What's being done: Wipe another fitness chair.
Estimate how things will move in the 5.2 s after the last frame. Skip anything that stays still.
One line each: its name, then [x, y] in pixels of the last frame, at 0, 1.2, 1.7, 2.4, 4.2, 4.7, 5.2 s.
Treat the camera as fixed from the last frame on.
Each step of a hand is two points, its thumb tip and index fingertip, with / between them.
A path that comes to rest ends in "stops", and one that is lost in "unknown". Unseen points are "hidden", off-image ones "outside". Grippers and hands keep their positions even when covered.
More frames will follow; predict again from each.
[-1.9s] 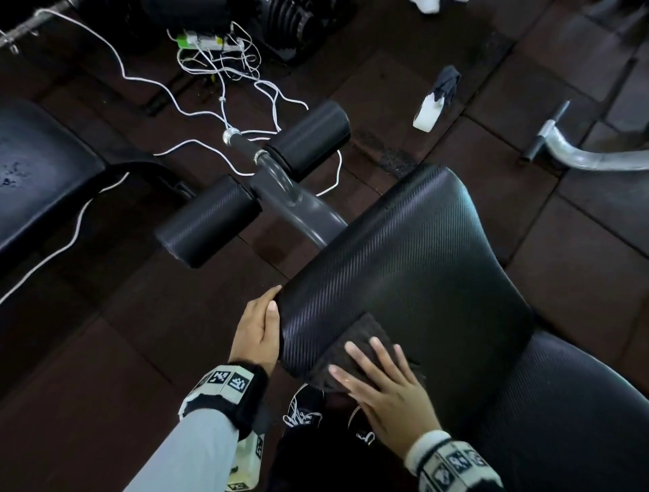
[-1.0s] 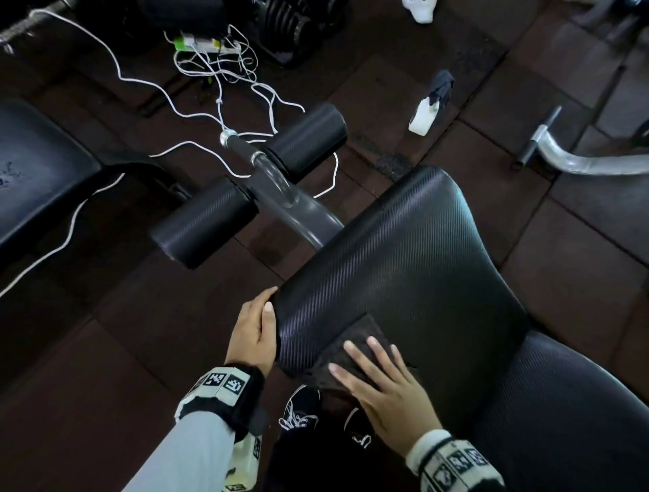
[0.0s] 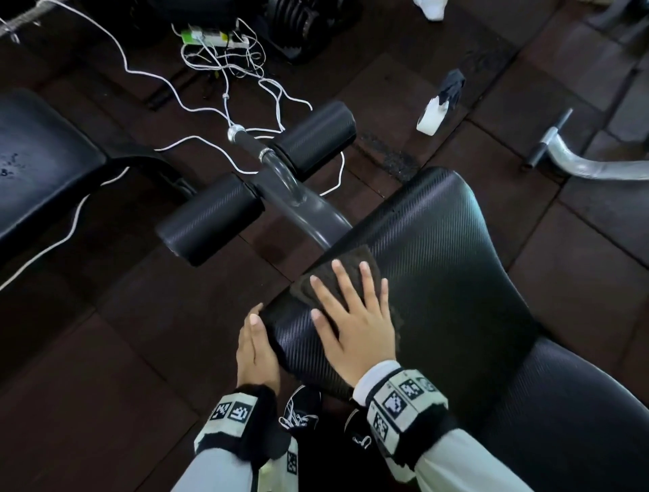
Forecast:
dark gray cleaning cloth: [343, 284] [394, 205] [383, 217] [423, 165] [511, 285] [526, 349] [514, 372]
left hand: [250, 314]/[263, 301] [260, 307]/[268, 298] [264, 308]/[269, 297] [264, 309]/[269, 297] [264, 307]/[267, 302] [261, 308]/[260, 304] [268, 303]/[267, 300]
right hand: [315, 312]/[314, 282] [372, 208]/[372, 207] [367, 223]/[365, 222] [427, 166]/[427, 167] [528, 285]/[516, 290] [531, 344]/[536, 343] [513, 369]/[518, 369]

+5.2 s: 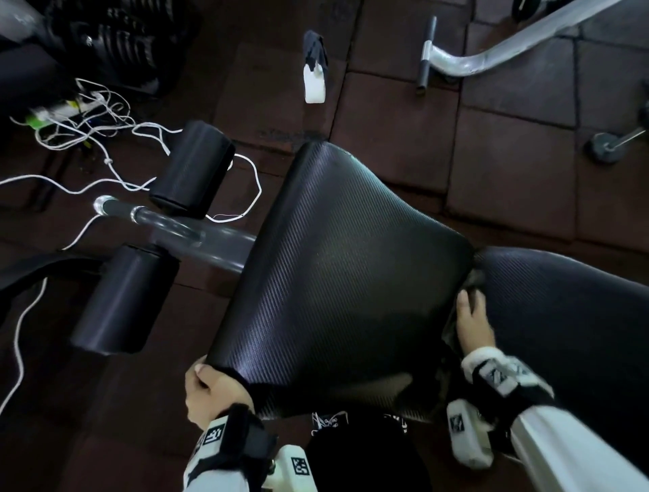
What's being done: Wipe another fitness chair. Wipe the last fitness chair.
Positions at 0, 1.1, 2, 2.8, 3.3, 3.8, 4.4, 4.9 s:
dark gray cleaning cloth: [467, 294] [443, 391] [294, 407] [332, 417] hidden hidden hidden hidden
left hand: [198, 362]/[205, 356] [202, 358]/[210, 354] [216, 370]/[224, 343] [203, 387]/[214, 361] unknown
right hand: [462, 294]/[471, 288] [448, 381]/[455, 378] [313, 393]/[338, 410] [335, 400]/[362, 408] unknown

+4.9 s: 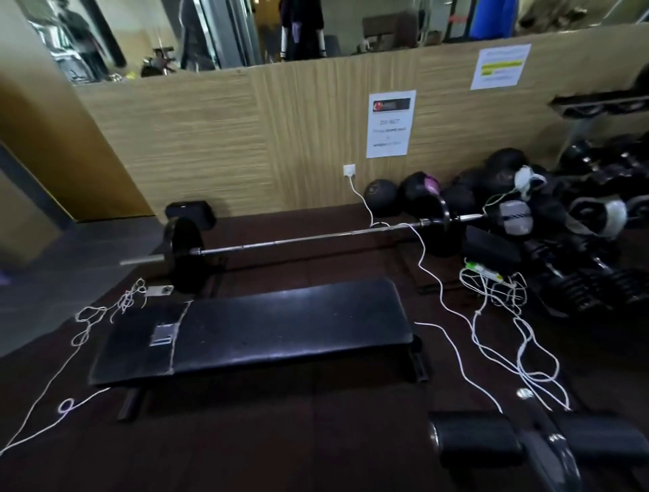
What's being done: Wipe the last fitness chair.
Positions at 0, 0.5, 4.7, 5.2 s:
dark gray cleaning cloth: hidden hidden [371, 315] [407, 327]

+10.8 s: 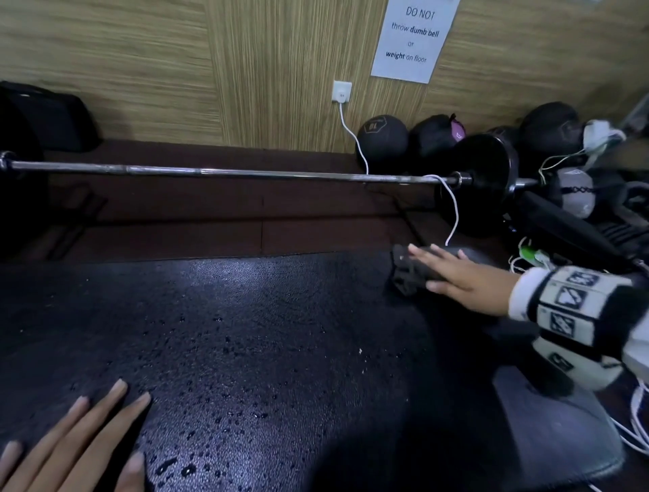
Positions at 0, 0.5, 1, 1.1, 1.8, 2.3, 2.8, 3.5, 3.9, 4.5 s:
dark gray cleaning cloth: hidden hidden [378, 326] [345, 356] [394, 340] [451, 451] [338, 375] [382, 437] [402, 443] [382, 441]

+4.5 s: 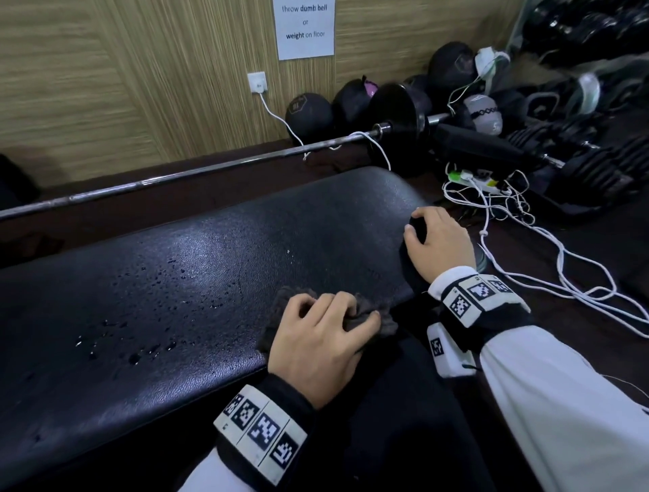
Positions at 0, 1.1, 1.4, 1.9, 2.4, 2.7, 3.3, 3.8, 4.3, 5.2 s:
dark gray cleaning cloth: [330, 317] [151, 353] [171, 312] [178, 366] [251, 292] [191, 369] [280, 288] [254, 318] [232, 327] [222, 264]
left hand: [361, 332]/[373, 318] [144, 374]/[126, 346] [187, 321]/[170, 312] [180, 402]/[181, 361] [265, 311]/[252, 295] [195, 404]/[200, 362] [295, 306]/[283, 290] [117, 343]/[130, 311] [116, 344]/[123, 315] [37, 380]/[40, 352]
right hand: [410, 226]/[415, 218] [410, 226]/[416, 216] [409, 227]/[415, 216] [409, 227]/[416, 216] [409, 227]/[415, 217] [410, 228]/[415, 216] [410, 227]/[416, 216] [353, 253]/[343, 239] [259, 301]/[233, 307] [231, 276]/[198, 258]

